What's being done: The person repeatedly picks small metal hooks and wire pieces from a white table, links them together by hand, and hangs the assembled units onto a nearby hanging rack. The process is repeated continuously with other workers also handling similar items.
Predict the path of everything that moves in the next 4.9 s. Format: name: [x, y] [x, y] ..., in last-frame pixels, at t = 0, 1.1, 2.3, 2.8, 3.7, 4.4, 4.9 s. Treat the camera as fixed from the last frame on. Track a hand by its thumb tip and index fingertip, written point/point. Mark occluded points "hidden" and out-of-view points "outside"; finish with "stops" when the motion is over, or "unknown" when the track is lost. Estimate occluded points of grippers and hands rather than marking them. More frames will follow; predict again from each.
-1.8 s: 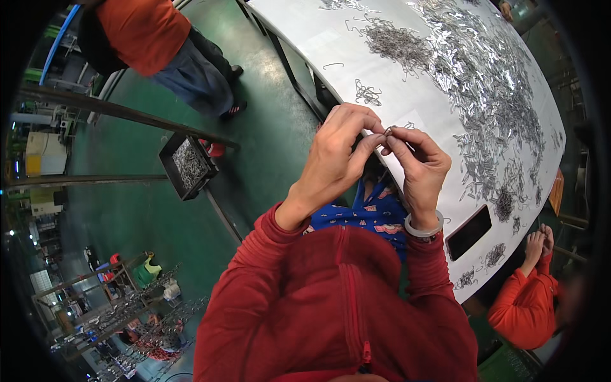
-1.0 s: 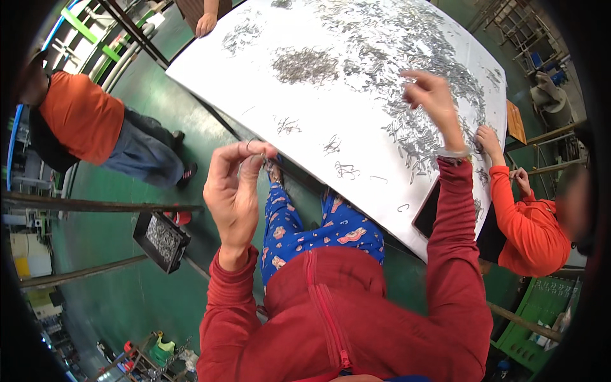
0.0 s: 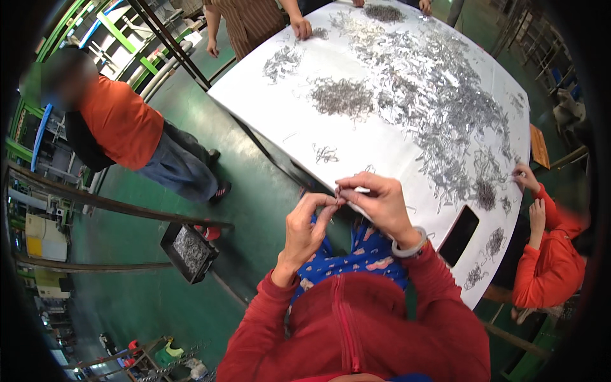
first chain of hooks and metal strips: [339, 200] [329, 241] [308, 129] [204, 223] outside outside outside
left hand: [334, 209]/[334, 204] [355, 125]/[353, 126] [250, 190]/[250, 183] [81, 329]/[65, 322] unknown
right hand: [344, 195]/[337, 185] [341, 212]/[336, 204] [267, 187]/[255, 179] [281, 176]/[278, 173] [303, 178]/[297, 173] [302, 172]/[293, 167] [304, 174]/[296, 173]

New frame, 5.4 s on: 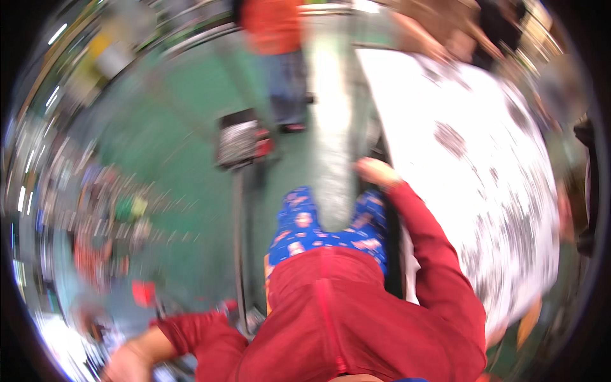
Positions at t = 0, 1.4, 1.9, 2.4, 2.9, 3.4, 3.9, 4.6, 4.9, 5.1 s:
second chain of hooks and metal strips: hidden [458, 209] [440, 202] [414, 188] [388, 169] [378, 175] [366, 166] stops
right hand: [363, 174]/[358, 170] [463, 206]/[465, 204] [442, 203]/[445, 198] [414, 193]/[419, 185] [436, 164]/[435, 156] [435, 153]/[433, 150] [451, 143]/[451, 142] [441, 142]/[442, 141] [455, 136]/[457, 136] [441, 140]/[441, 139]

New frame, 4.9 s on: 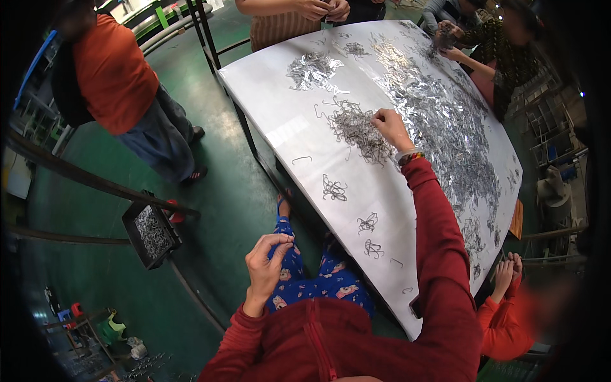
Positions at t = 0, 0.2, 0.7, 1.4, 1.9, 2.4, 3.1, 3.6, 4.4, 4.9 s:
second chain of hooks and metal strips: [292, 240] [290, 243] [297, 249] [321, 254] [337, 239] [333, 237] [333, 243] [337, 242] [319, 244] [310, 252]
small wire hook: hidden hidden hidden hidden hidden hidden [349, 151] [341, 193] hidden hidden
small flat metal strip: hidden hidden hidden [428, 196] [341, 228] [337, 232] hidden hidden hidden hidden
left hand: [287, 243]/[286, 239] [287, 245]/[285, 241] [293, 250]/[292, 249] [313, 254]/[317, 250] [332, 242]/[330, 238] [323, 240]/[322, 237] [343, 158]/[338, 154] [338, 199]/[336, 197] [313, 239]/[314, 239] [305, 246]/[305, 245]
right hand: [372, 123]/[374, 120] [359, 142]/[358, 139] [382, 182]/[382, 172] [431, 199]/[429, 194] [346, 228]/[349, 213] [340, 234]/[340, 226] [334, 242]/[334, 235] [340, 240]/[340, 233] [401, 205]/[402, 194] [416, 195]/[414, 191]

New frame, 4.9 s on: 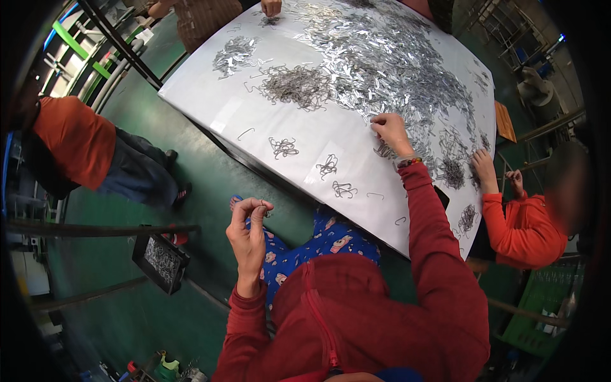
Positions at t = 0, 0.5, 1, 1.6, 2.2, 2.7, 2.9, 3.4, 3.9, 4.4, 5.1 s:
second chain of hooks and metal strips: [268, 210] [283, 210] [287, 198] [271, 204] [265, 198] [264, 199] [270, 206] [265, 212] [281, 207] [286, 224] [281, 231]
small wire hook: hidden hidden hidden hidden [243, 132] [259, 185] hidden hidden hidden hidden hidden
small flat metal strip: [372, 121] [299, 172] [285, 191] hidden hidden hidden hidden hidden hidden hidden hidden
left hand: [260, 206]/[261, 205] [278, 209]/[278, 206] [282, 205]/[278, 202] [232, 107]/[237, 98] [237, 143]/[240, 141] [260, 196]/[259, 193] [257, 197]/[259, 193] [256, 204]/[257, 201] [275, 210]/[274, 206] [266, 168]/[265, 160] [281, 103]/[280, 107]
right hand: [375, 126]/[372, 123] [299, 173]/[293, 165] [290, 192]/[281, 178] [277, 206]/[270, 199] [270, 195]/[263, 188] [273, 200]/[266, 192] [277, 201]/[269, 190] [378, 149]/[375, 145] [284, 202]/[279, 194] [289, 227]/[284, 219] [285, 235]/[280, 227]

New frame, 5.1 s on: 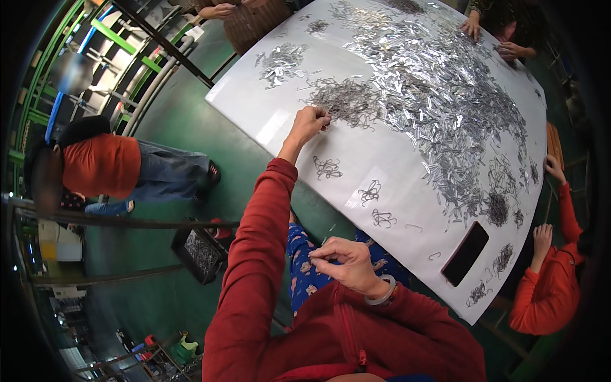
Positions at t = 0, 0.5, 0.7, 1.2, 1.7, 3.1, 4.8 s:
second chain of hooks and metal strips: [311, 258] [309, 264] [310, 255] [310, 233] [307, 233] [320, 230] [320, 240]
small wire hook: [329, 117] [327, 130] [301, 175] [309, 224] hidden hidden hidden
left hand: [328, 119]/[328, 122] [324, 134]/[325, 135] [299, 182]/[302, 180] [303, 232]/[302, 229] [294, 229]/[296, 225] [304, 218]/[300, 206] [314, 239]/[314, 237]
right hand: [315, 262]/[311, 255] [313, 268]/[309, 262] [314, 257]/[310, 251] [319, 235]/[314, 228] [418, 172]/[415, 163] [323, 232]/[319, 223] [323, 244]/[317, 231]

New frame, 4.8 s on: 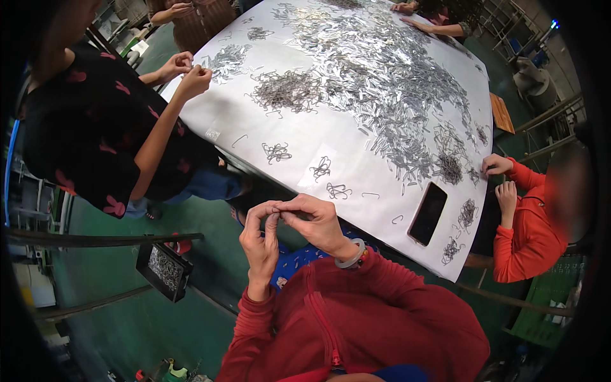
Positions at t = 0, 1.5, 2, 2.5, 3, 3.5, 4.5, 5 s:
second chain of hooks and metal strips: [280, 212] [292, 213] [298, 239] [313, 254] [296, 246] [285, 229] [288, 196] [274, 210]
single long wire hook: [370, 195] [370, 195] [370, 195] [303, 162] [244, 135] hidden hidden [238, 134]
left hand: [274, 213]/[274, 211] [290, 222]/[288, 218] [276, 202]/[276, 189] [358, 185]/[358, 180] [244, 136]/[240, 135] [260, 110]/[260, 108] [284, 200]/[280, 195] [265, 208]/[264, 206]
right hand: [284, 216]/[276, 203] [298, 212]/[293, 202] [306, 244]/[301, 237] [317, 254]/[313, 249] [302, 247]/[296, 242] [293, 233]/[285, 226] [295, 197]/[290, 192] [371, 120]/[367, 115]

